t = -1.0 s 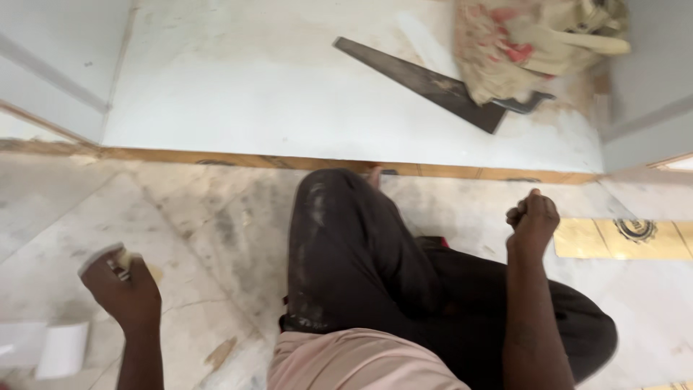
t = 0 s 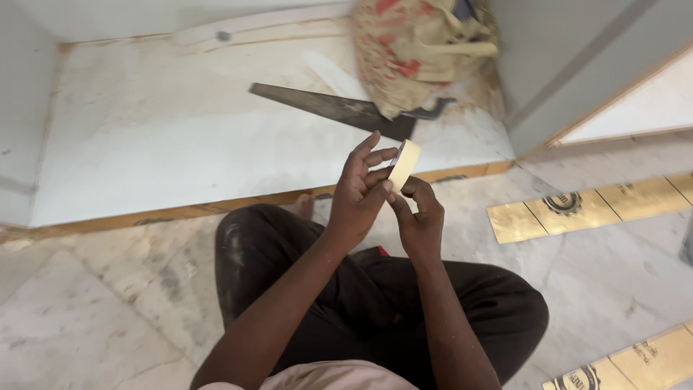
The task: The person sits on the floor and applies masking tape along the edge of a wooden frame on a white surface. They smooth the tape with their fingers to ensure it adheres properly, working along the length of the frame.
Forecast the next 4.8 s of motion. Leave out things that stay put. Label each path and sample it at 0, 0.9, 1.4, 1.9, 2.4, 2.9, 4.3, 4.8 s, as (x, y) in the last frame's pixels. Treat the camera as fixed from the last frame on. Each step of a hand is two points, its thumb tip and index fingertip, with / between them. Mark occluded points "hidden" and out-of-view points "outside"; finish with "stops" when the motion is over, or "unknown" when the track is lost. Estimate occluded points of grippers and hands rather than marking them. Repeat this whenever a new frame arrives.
roll of cream masking tape: (404, 166) (237, 220) (98, 346) (3, 376) (130, 250) (111, 281) (154, 255) (151, 244)
left hand: (387, 180)/(374, 132) (251, 260)/(230, 238) (6, 356)/(88, 335) outside/(6, 365) (223, 290)/(224, 285) (26, 363)/(29, 369) (40, 377)/(30, 380) (132, 229)/(123, 238)
right hand: (389, 194)/(394, 185) (257, 187)/(234, 193) (110, 299)/(56, 289) (42, 372)/(28, 341) (138, 244)/(136, 228) (114, 273)/(117, 262) (141, 249)/(148, 245) (138, 237)/(147, 233)

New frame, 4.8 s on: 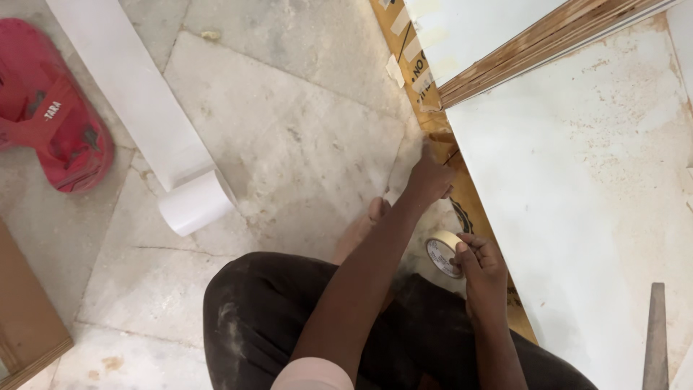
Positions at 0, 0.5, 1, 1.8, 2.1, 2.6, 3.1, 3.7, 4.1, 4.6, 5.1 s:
left hand: (449, 175)/(426, 138) (443, 177)/(422, 139) (445, 172)/(426, 140) (435, 161)/(425, 133) (436, 159)/(424, 135) (434, 154)/(422, 126) (433, 158)/(424, 128) (430, 154)/(420, 131) (418, 147)/(410, 134) (431, 158)/(417, 135) (428, 157)/(415, 132)

